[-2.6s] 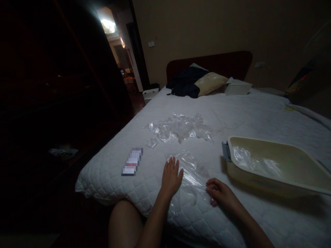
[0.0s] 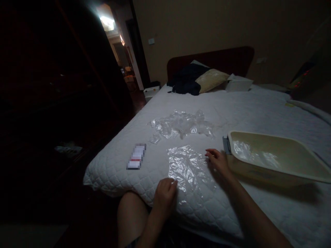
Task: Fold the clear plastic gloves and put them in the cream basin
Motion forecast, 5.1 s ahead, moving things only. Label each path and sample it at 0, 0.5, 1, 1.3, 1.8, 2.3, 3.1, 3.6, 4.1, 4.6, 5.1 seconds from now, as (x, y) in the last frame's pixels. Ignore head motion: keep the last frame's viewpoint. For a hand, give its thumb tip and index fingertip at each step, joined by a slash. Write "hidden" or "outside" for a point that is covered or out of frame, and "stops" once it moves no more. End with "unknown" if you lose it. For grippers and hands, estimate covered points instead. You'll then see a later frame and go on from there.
clear plastic glove: (191, 175) (190, 173) (188, 171) (187, 167) (187, 170) (185, 162) (180, 176) (180, 177) (181, 178) (181, 178) (190, 177)
left hand: (173, 189)/(178, 183) (160, 181)/(163, 177) (160, 179)/(165, 176) (162, 173)/(168, 169) (162, 173)/(167, 171) (167, 176)/(170, 167) (172, 174)/(169, 175) (173, 176)/(169, 175) (172, 177)/(170, 177) (173, 178)/(171, 178) (171, 175)/(169, 176)

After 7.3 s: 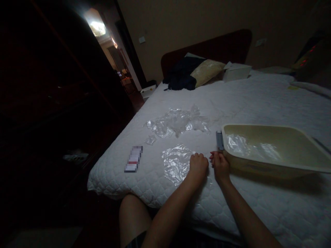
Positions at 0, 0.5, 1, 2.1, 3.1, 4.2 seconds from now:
clear plastic glove: (182, 167) (198, 172) (189, 173) (183, 172) (184, 172) (185, 175)
left hand: (205, 163)/(205, 163) (190, 155)/(192, 156) (180, 161)/(179, 155) unknown
right hand: (216, 154)/(210, 154) (206, 156)/(204, 154) (196, 165)/(190, 159) (193, 148)/(192, 149) (189, 148)/(188, 147) (189, 150)/(189, 148)

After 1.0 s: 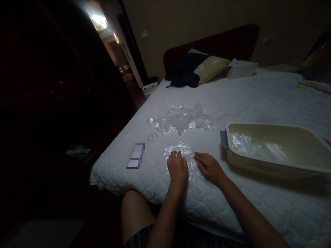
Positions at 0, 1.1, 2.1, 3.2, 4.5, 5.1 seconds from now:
clear plastic glove: (192, 171) (185, 169) (186, 170) (188, 173) stops
right hand: (199, 163)/(193, 157) (196, 146)/(195, 147) (192, 146)/(191, 145) (192, 148)/(192, 146) (188, 147)/(188, 148) (197, 151)/(199, 153)

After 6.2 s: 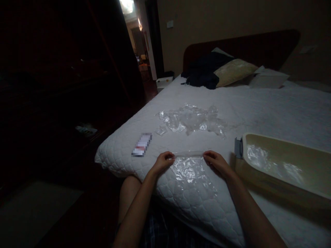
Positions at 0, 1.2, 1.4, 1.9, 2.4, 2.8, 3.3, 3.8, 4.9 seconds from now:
left hand: (175, 160)/(174, 157) (173, 160)/(174, 159) (172, 160)/(174, 160) (172, 163)/(176, 163) (176, 173)/(181, 169) (175, 173)/(182, 168) (173, 172)/(181, 167) (173, 165)/(172, 159) (180, 167)/(179, 158)
right hand: (204, 156)/(203, 156) (205, 159)/(206, 158) (207, 161)/(206, 161) (209, 165)/(205, 166) (206, 167)/(200, 162) (183, 162)/(181, 161) (208, 161)/(205, 159) (211, 161)/(208, 160) (208, 163)/(210, 163)

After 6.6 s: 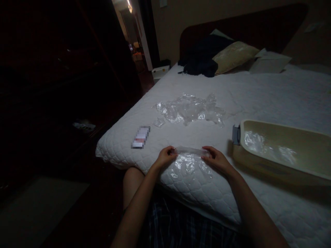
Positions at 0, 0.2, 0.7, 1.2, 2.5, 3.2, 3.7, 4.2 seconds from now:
left hand: (177, 155)/(176, 152) (178, 156)/(176, 152) (177, 154)/(176, 153) (173, 158)/(178, 158) (173, 165)/(179, 163) (174, 158)/(174, 158) (176, 162)/(176, 158) (177, 156)/(176, 152)
right hand: (202, 157)/(202, 149) (203, 157)/(203, 153) (206, 155)/(204, 152) (213, 161)/(204, 158) (208, 155)/(205, 153) (213, 156)/(211, 153) (208, 160)/(209, 159) (205, 159)/(205, 157)

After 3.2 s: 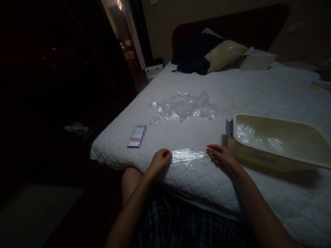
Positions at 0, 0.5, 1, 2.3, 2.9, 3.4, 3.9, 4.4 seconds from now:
right hand: (209, 150)/(207, 148) (204, 155)/(205, 154) (202, 153)/(201, 152) (201, 155)/(201, 151) (201, 153)/(202, 153) (201, 155)/(200, 152) (201, 155)/(200, 154) (204, 155)/(203, 154)

